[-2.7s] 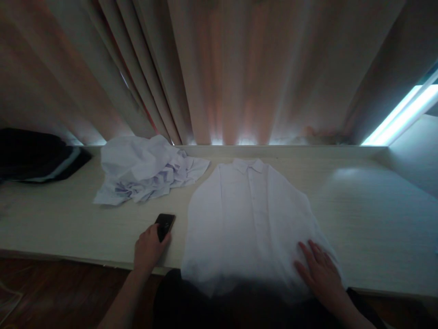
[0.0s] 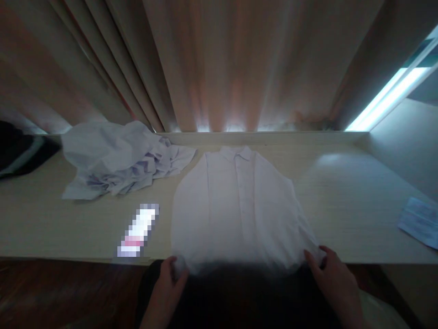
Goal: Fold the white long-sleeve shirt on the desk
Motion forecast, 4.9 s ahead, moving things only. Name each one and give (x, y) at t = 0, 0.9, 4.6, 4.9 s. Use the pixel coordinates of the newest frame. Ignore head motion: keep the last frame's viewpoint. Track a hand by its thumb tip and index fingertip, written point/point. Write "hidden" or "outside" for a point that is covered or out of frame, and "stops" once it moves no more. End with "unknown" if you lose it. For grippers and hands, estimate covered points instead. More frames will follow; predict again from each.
white long-sleeve collared shirt: (238, 212) (237, 219) (240, 233) (236, 233)
right hand: (308, 253)/(320, 248) (316, 260)/(320, 259) (310, 282)/(315, 295) (304, 287)/(318, 304)

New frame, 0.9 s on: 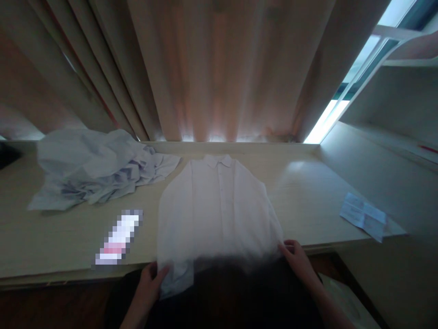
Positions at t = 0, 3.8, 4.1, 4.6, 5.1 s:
white long-sleeve collared shirt: (218, 218) (219, 226) (217, 229) stops
right hand: (280, 243)/(284, 244) (274, 260)/(279, 270) (272, 267)/(282, 279) (290, 261)/(289, 268) (296, 276)/(297, 275)

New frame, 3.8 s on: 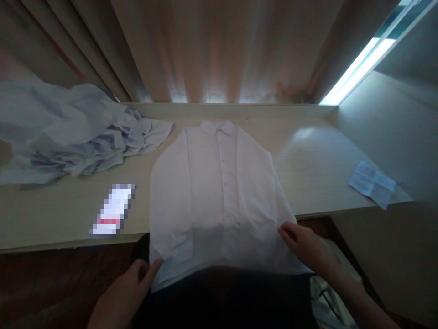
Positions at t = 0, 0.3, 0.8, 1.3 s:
right hand: (280, 229)/(283, 238) (275, 235)/(285, 245) (296, 231)/(294, 236) (300, 243)/(299, 241)

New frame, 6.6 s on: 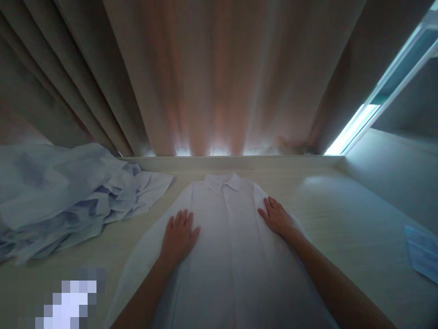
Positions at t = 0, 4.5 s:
white long-sleeve collared shirt: (226, 259) outside
right hand: (261, 209)/(266, 199) outside

